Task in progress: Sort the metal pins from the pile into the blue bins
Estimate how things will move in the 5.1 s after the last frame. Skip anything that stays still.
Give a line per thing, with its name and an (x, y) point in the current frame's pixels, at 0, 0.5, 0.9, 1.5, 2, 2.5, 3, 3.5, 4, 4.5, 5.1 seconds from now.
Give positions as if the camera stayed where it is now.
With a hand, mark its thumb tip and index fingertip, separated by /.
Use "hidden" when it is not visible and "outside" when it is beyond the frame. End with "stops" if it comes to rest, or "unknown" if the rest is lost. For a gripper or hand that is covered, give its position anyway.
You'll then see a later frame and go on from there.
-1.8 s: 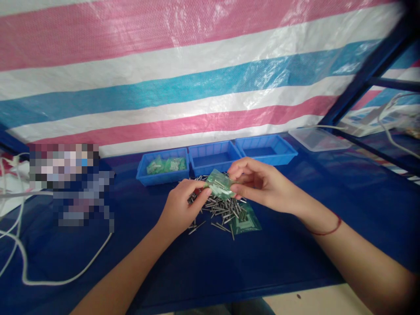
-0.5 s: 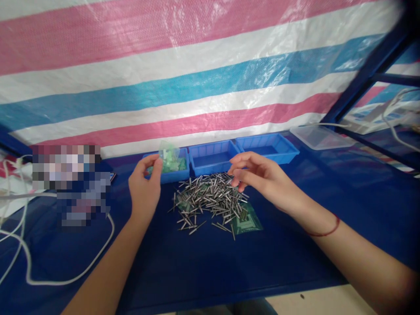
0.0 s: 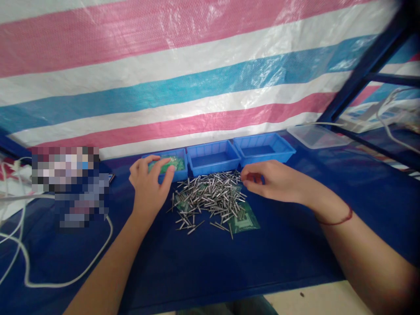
small green plastic packet: hidden hidden hidden (225, 188) (214, 185) (212, 183) (143, 155) (153, 165) stops
small green plastic packet: (244, 220) (244, 220) (244, 220) (244, 220) (244, 220) (244, 220) (244, 220) (243, 219) (235, 199) (213, 184) (213, 182)
left hand: (172, 169)/(171, 161) (209, 201)/(214, 196) (207, 199)/(213, 196) (210, 197)/(210, 187) (204, 191)/(204, 189) (202, 187)/(205, 185) (139, 159)/(136, 152) (151, 167)/(149, 158) (183, 178)/(186, 171) (201, 189)/(202, 191) (198, 182)/(201, 182)
right hand: (247, 185)/(245, 188) (240, 186)/(243, 189) (243, 186)/(247, 191) (236, 177)/(236, 182) (224, 175)/(227, 192) (226, 185)/(226, 186) (237, 179)/(239, 183) (254, 233)/(244, 207) (243, 195)/(251, 200) (224, 185)/(226, 189) (228, 186)/(223, 174)

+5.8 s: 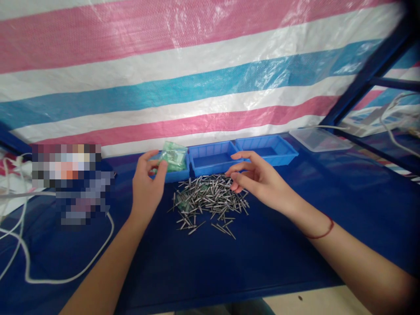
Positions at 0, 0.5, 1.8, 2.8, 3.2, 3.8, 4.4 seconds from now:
small green plastic packet: (184, 203) (184, 203) (184, 203) (184, 198) (188, 183) (210, 184) (214, 183)
left hand: (165, 163)/(158, 152) (175, 168)/(172, 161) (185, 195)/(185, 194) (183, 189)/(189, 182) (182, 177)/(188, 173) (202, 185)/(202, 177) (204, 185)/(207, 181)
right hand: (231, 175)/(233, 160) (237, 174)/(233, 165) (226, 201)/(227, 206) (225, 202)/(225, 208) (224, 196)/(222, 200) (218, 189)/(220, 199) (227, 180)/(218, 174)

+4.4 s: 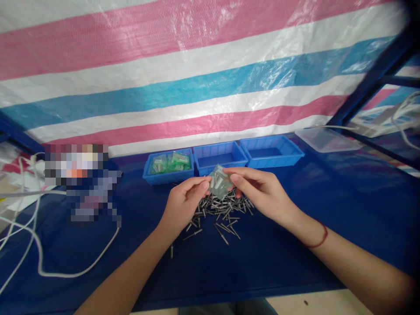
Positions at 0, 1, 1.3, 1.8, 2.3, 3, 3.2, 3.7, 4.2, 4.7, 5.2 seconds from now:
small green plastic packet: (220, 182) (162, 162) stops
small green plastic packet: (209, 187) (209, 187) (209, 187) (209, 187) (209, 187) (210, 187) (210, 189) (209, 189) (205, 184) (215, 185) (218, 182)
left hand: (209, 184)/(212, 180) (154, 162)/(153, 160) (173, 169)/(173, 167) (204, 194)/(203, 194) (208, 199)/(209, 190) (201, 194)/(199, 196) (199, 194)/(198, 194) (199, 194)/(203, 187) (203, 199)/(202, 186) (209, 190)/(207, 194) (208, 188)/(208, 193)
right hand: (232, 179)/(223, 173) (237, 174)/(238, 160) (232, 184)/(227, 182) (224, 203)/(223, 194) (232, 192)/(228, 193) (226, 197)/(220, 198) (222, 198)/(222, 200) (221, 199)/(217, 197) (221, 201)/(209, 186) (226, 186)/(221, 181) (230, 177)/(232, 183)

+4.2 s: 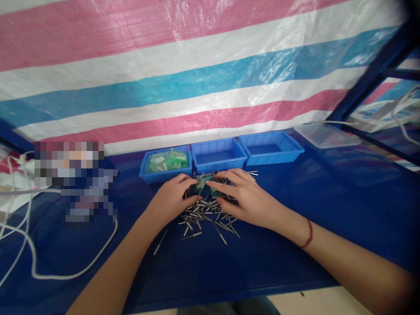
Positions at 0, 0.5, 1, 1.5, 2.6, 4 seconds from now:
small green plastic packet: (203, 182) (213, 183) (217, 180) (216, 180) (160, 161) (157, 162)
left hand: (201, 197)/(200, 184) (207, 188)/(205, 192) (206, 186)/(206, 191) (202, 177)/(203, 176) (149, 161)/(150, 158) (210, 200)/(211, 199)
right hand: (220, 200)/(207, 184) (225, 184)/(219, 179) (229, 174)/(230, 181) (228, 177)/(225, 175) (232, 177)/(228, 165) (224, 196)/(229, 201)

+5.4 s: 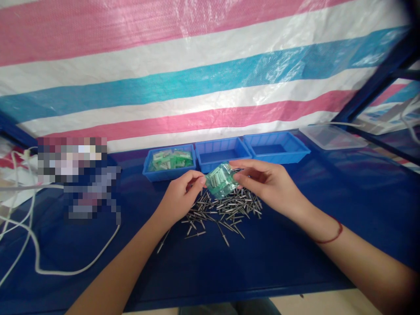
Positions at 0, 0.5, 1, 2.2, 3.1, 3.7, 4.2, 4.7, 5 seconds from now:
small green plastic packet: (221, 179) (217, 176) (218, 176) (183, 156) stops
pile of metal pins: (222, 207) (222, 207) (222, 207) (222, 207) (222, 207) (225, 197) (227, 204) (234, 196) (234, 197)
left hand: (206, 180)/(206, 184) (202, 177)/(203, 181) (204, 176)/(202, 176) (177, 163)/(175, 155) (195, 234)/(186, 190) (200, 226)/(192, 185) (229, 233)/(218, 193) (228, 198)/(226, 180) (226, 197)/(225, 176)
right hand: (234, 178)/(229, 166) (232, 177)/(233, 177) (235, 175)/(233, 172) (240, 169)/(239, 160) (256, 210)/(247, 183) (242, 220)/(232, 178) (236, 227)/(224, 195) (237, 197)/(228, 195) (231, 183)/(222, 175)

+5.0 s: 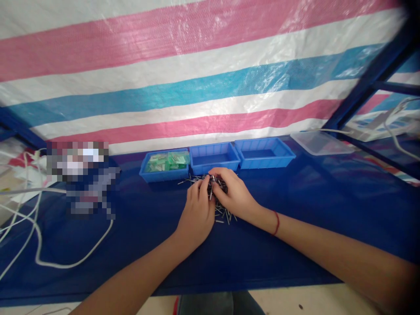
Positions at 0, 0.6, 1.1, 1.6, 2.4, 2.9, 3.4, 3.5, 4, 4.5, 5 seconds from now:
pile of metal pins: (216, 196) (224, 198) (217, 193) (212, 194) (206, 197) stops
left hand: (211, 197)/(212, 178) (232, 215)/(220, 182) (219, 199)/(218, 186) (209, 206)/(213, 182) (210, 190)/(213, 192) (202, 183)/(203, 182) (175, 170)/(180, 165) (174, 170)/(178, 166) (178, 172)/(179, 167) (178, 171)/(176, 162) (177, 177)/(179, 177)
right hand: (217, 184)/(209, 177) (229, 177)/(222, 178) (229, 197)/(225, 194) (213, 201)/(215, 201) (203, 183)/(203, 186) (207, 182)/(203, 184) (215, 166)/(210, 161) (216, 167)/(209, 165) (217, 171)/(208, 168) (211, 181)/(203, 171) (204, 215)/(205, 206)

